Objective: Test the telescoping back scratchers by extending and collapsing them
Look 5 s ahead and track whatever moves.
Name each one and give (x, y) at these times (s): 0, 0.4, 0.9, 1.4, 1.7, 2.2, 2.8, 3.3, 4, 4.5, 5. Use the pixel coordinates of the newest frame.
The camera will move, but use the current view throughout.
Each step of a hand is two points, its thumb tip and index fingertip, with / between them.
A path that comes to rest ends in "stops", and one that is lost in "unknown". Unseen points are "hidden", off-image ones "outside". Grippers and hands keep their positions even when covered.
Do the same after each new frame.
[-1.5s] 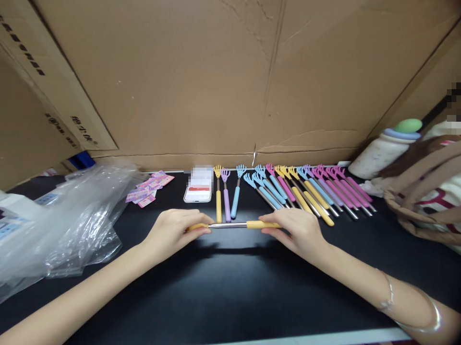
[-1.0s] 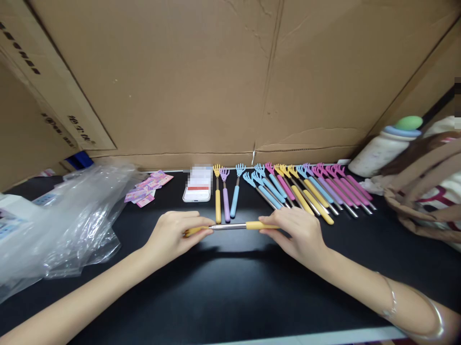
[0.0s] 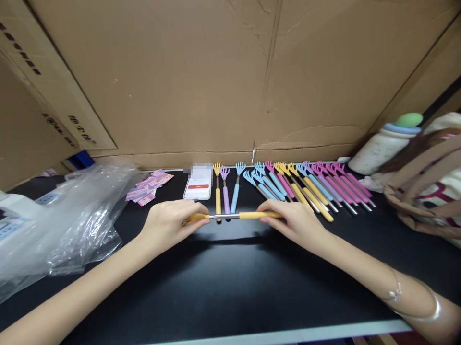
left hand: (207, 219)/(204, 216) (204, 215)/(205, 217) (208, 219)/(208, 223) (209, 219)/(208, 222) (207, 217)/(208, 218) (203, 210)/(206, 207) (206, 218)/(206, 215) (206, 214)/(202, 215) (201, 213)/(198, 215) (200, 217)/(197, 215) (203, 214)/(200, 216)
right hand: (262, 219)/(261, 215) (266, 215)/(264, 210) (265, 219)/(263, 215) (260, 221)/(260, 221) (259, 218)/(259, 218) (261, 214)/(261, 212) (262, 217)/(264, 215) (265, 217)/(265, 213) (267, 214)/(270, 217) (265, 210)/(272, 219) (265, 214)/(269, 216)

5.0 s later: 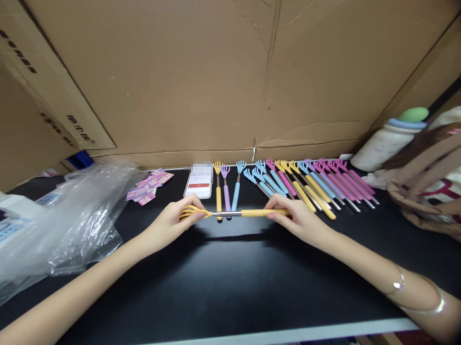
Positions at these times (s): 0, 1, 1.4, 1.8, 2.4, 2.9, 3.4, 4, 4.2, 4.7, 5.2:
yellow telescoping back scratcher: (233, 214) (234, 217) (235, 217) (237, 219) (238, 218) (238, 219) (238, 218) (243, 221) (243, 220) (241, 238) (243, 236)
left hand: (204, 213)/(200, 216) (202, 215)/(199, 214) (203, 215)/(200, 214) (201, 217)/(201, 216) (207, 217)/(204, 218) (206, 217)/(202, 219) (207, 218)/(204, 220) (209, 224)/(211, 221) (206, 223)/(210, 219) (219, 242)/(211, 240) (221, 238)/(212, 241)
right hand: (267, 213)/(270, 215) (267, 215)/(271, 221) (266, 222)/(265, 216) (266, 219)/(273, 226) (267, 220)/(270, 218) (267, 219)/(270, 216) (267, 221)/(269, 215) (264, 222)/(263, 218) (264, 222)/(255, 215) (253, 239)/(248, 227) (252, 236)/(251, 233)

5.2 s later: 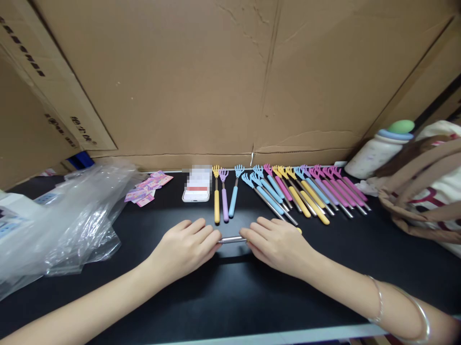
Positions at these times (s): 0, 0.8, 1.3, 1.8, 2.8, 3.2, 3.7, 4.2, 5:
yellow telescoping back scratcher: (240, 239) (239, 186) (240, 170) (241, 167) (242, 168) (240, 170) (234, 170) (238, 173) (236, 220)
left hand: (218, 240)/(209, 243) (168, 189)/(164, 188) (133, 171)/(128, 173) (123, 172)/(121, 171) (129, 173)/(128, 170) (126, 168)/(119, 167) (120, 164)/(112, 165) (132, 168)/(125, 170) (208, 222)/(208, 220)
right hand: (248, 239)/(247, 236) (291, 185)/(295, 182) (330, 167)/(331, 165) (342, 166)/(346, 163) (352, 168)/(356, 168) (351, 173)/(354, 172) (342, 175)/(347, 171) (336, 172)/(345, 171) (258, 223)/(256, 217)

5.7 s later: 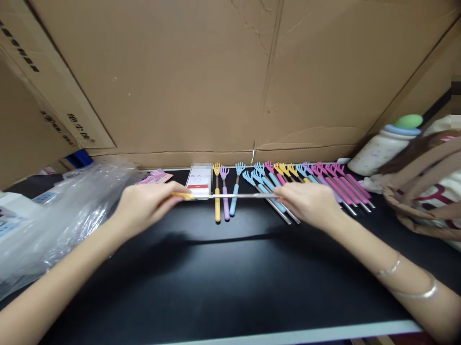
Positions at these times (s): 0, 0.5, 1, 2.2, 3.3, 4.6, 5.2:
yellow telescoping back scratcher: (241, 196) (249, 162) (246, 162) (256, 159) (243, 167) (233, 203) (236, 212)
left hand: (180, 198)/(185, 195) (119, 171)/(124, 168) (120, 167)/(122, 162) (111, 156)/(113, 158) (113, 163)/(114, 159) (196, 208)/(195, 199) (203, 219)/(206, 215)
right hand: (277, 198)/(276, 195) (352, 158)/(355, 156) (346, 162)/(348, 158) unknown

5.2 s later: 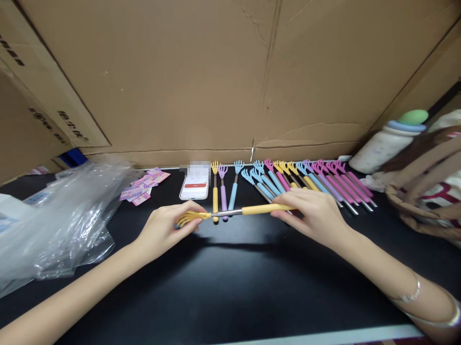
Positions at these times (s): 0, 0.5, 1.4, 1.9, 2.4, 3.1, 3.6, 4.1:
yellow telescoping back scratcher: (234, 213) (242, 232) (240, 159) (240, 154) (230, 157) (235, 168) (233, 167) (237, 193)
left hand: (200, 220)/(203, 216) (209, 235)/(213, 232) (105, 162)/(107, 158) (88, 158)/(86, 152) (61, 150)/(74, 148) (77, 152)/(95, 153) (89, 157)/(96, 160) (167, 184)/(168, 186)
right hand: (273, 211)/(277, 207) (256, 234)/(249, 225) (341, 157)/(342, 151) (355, 154)/(358, 149) (351, 162)/(360, 165) (355, 163)/(365, 167) (350, 165)/(364, 170) (290, 190)/(301, 194)

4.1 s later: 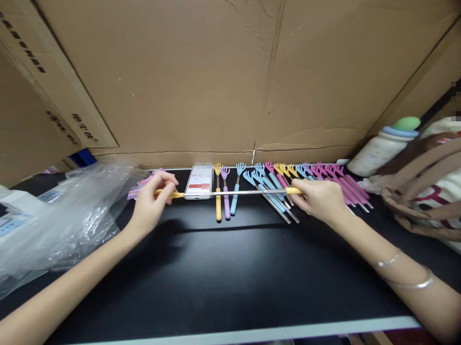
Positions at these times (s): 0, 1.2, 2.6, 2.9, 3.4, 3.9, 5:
yellow telescoping back scratcher: (240, 193) (236, 205) (240, 190) (244, 166) (248, 164) (241, 161) (229, 164)
left hand: (175, 184)/(175, 186) (198, 208)/(199, 207) (175, 195)/(177, 191) (135, 169)/(135, 166) (123, 165)/(123, 162) (114, 162)/(112, 157) (61, 155)/(66, 159)
right hand: (290, 191)/(299, 195) (268, 209)/(277, 206) (285, 188)/(288, 187) (334, 163)/(335, 162) (348, 164)/(352, 162) (342, 165)/(349, 160) (360, 159)/(373, 171)

